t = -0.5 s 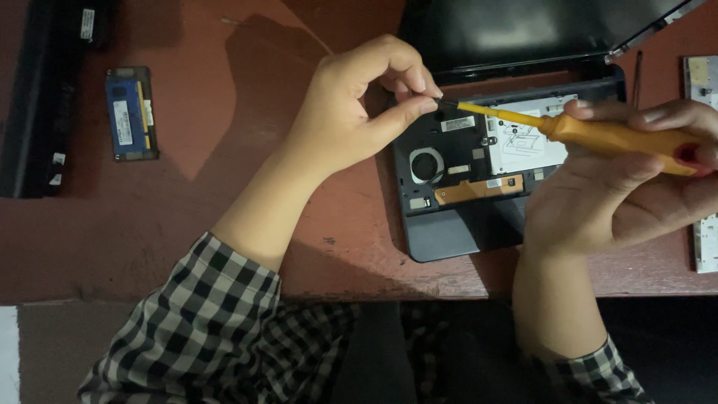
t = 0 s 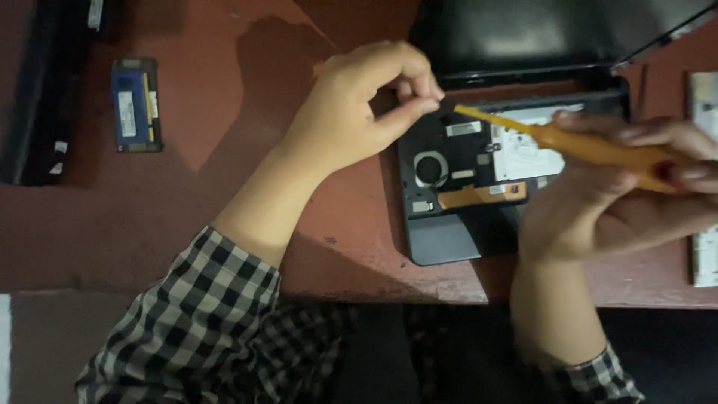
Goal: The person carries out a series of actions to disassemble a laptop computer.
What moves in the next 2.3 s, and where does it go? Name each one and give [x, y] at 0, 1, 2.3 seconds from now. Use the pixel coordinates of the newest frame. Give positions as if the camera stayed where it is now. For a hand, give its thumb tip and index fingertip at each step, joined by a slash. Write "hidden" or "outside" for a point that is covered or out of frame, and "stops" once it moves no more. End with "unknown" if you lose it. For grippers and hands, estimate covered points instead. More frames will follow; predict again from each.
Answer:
yellow screwdriver with red end cap: [578, 145] [570, 131] [557, 196]
left hand: [434, 100]/[426, 96] [427, 97]/[422, 102] [446, 92]/outside
right hand: [639, 169]/[671, 164] [636, 148]/[670, 144] [606, 215]/[657, 187]

